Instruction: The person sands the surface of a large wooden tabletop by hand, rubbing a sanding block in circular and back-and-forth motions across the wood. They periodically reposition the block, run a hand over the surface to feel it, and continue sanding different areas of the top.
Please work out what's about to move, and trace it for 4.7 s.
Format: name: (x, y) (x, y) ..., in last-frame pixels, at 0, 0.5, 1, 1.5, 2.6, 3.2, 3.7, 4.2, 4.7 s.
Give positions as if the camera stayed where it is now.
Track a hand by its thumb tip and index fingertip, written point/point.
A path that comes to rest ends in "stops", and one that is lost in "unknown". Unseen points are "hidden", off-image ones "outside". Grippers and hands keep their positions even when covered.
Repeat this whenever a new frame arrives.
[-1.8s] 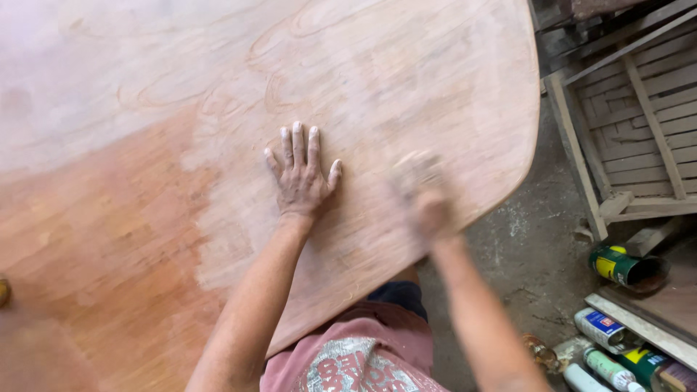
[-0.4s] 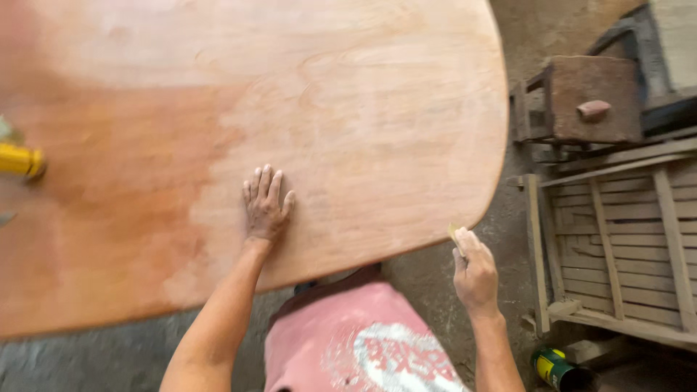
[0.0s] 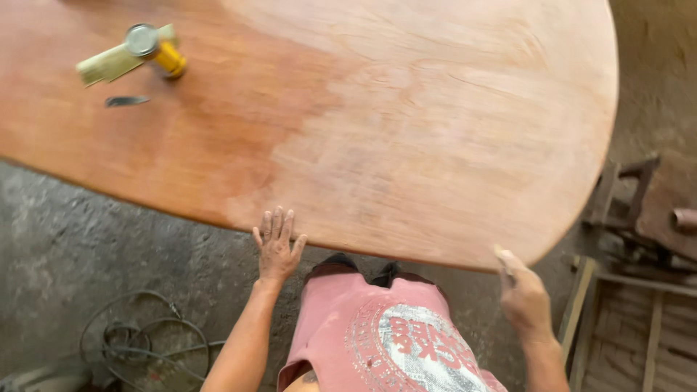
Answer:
folded piece of sandpaper: (504, 265) (502, 258) (485, 257) (447, 252) (255, 225) (207, 207) (214, 221) (215, 228) (261, 234)
left hand: (304, 237)/(289, 211) (225, 231)/(247, 222) (314, 240)/(327, 239) (423, 269)/(413, 235) (253, 218)/(237, 214) (218, 195)/(207, 181) (217, 219)/(198, 217) (228, 224)/(214, 224) (234, 224)/(216, 226)
right hand: (503, 268)/(504, 251) (498, 263)/(497, 243) (483, 258)/(486, 252) (455, 240)/(445, 235) (345, 146)/(345, 110) (346, 131)/(347, 99) stops

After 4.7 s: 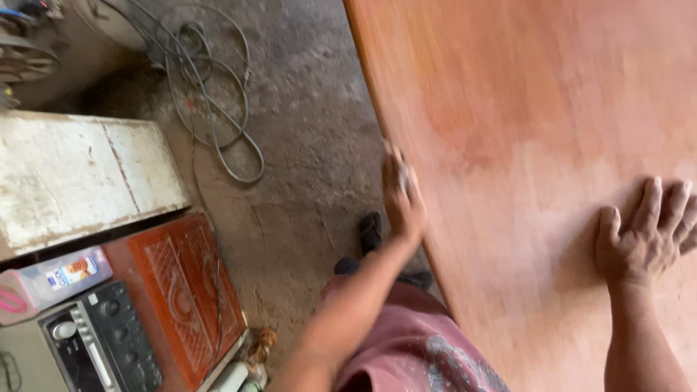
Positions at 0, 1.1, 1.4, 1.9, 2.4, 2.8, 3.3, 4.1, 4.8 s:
folded piece of sandpaper: (402, 176) (374, 102) (366, 86) (360, 54) (383, 42) (447, 116) (404, 48) (443, 99) (468, 148)
left hand: (396, 138)/(379, 115) (392, 114)/(384, 87) (383, 96)/(378, 82) (383, 48)/(369, 18) (403, 58)/(408, 21) (453, 115)/(478, 98) (428, 79)/(426, 70) (451, 124)/(465, 95) (475, 150)/(486, 121)

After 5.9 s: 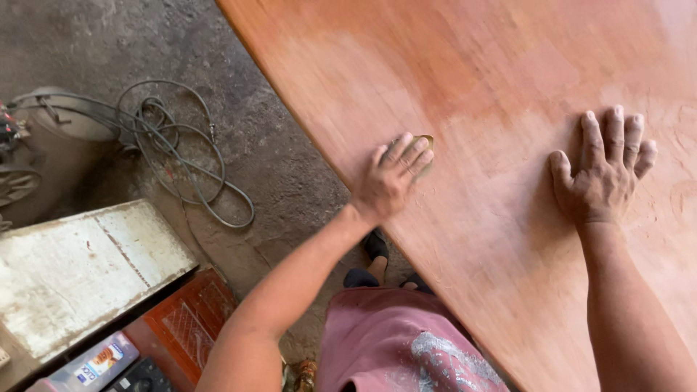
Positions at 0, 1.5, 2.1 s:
folded piece of sandpaper: (412, 150) hidden (416, 300)
right hand: (556, 155)/(588, 117) (567, 155)/(597, 117) (517, 236)/(542, 197)

